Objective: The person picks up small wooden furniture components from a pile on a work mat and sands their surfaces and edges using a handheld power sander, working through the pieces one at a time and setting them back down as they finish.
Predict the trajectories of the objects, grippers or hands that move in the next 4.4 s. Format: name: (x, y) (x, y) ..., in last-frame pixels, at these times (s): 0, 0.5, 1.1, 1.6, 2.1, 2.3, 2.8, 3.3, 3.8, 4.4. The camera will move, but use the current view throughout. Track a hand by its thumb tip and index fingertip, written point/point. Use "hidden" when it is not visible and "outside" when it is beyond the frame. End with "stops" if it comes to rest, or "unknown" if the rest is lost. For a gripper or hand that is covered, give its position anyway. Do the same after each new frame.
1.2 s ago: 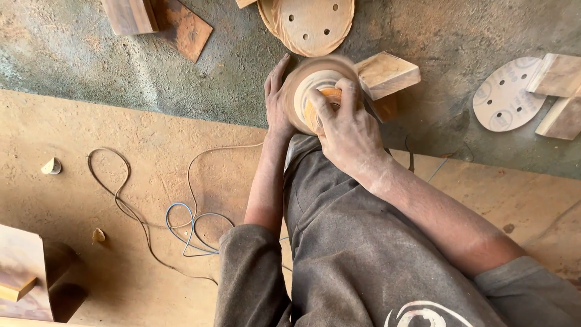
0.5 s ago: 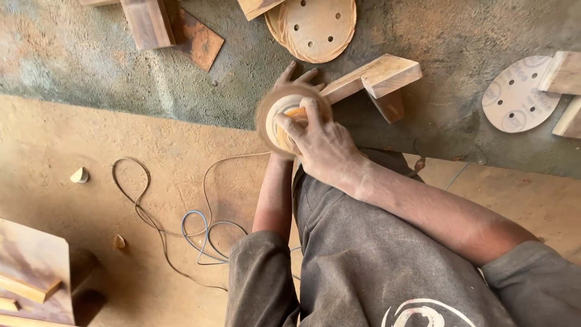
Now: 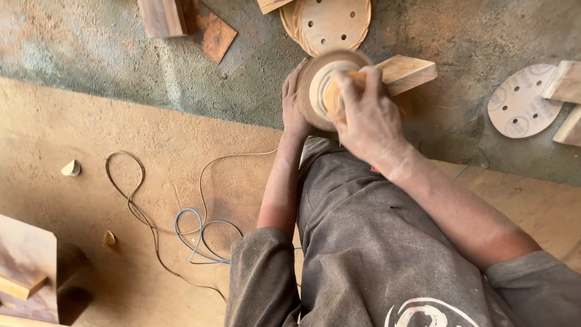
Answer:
orange handheld power sander: (334, 93) (338, 104) (492, 147) (446, 112) (441, 57) (428, 110) (429, 101) (443, 106) (456, 106) (501, 114)
angled wooden furniture leg: (399, 78) (397, 78) (382, 80) (399, 91) (381, 103) (386, 99) (390, 94) (395, 90) (383, 89) (364, 113)
left hand: (331, 90)/(319, 62) (332, 96)/(322, 69) (345, 98)/(338, 81) (406, 103)/(390, 65) (391, 78)/(375, 52) (399, 74)/(379, 51) (407, 70)/(381, 49) (413, 78)/(374, 51) (387, 75)/(359, 49) (335, 148)/(330, 116)
right hand: (337, 122)/(336, 72) (340, 129)/(342, 83) (469, 163)/(524, 143) (428, 122)/(480, 95) (422, 78)/(471, 33) (406, 117)/(453, 85) (410, 112)/(459, 79) (424, 119)/(465, 83) (446, 126)/(467, 93) (479, 135)/(537, 108)

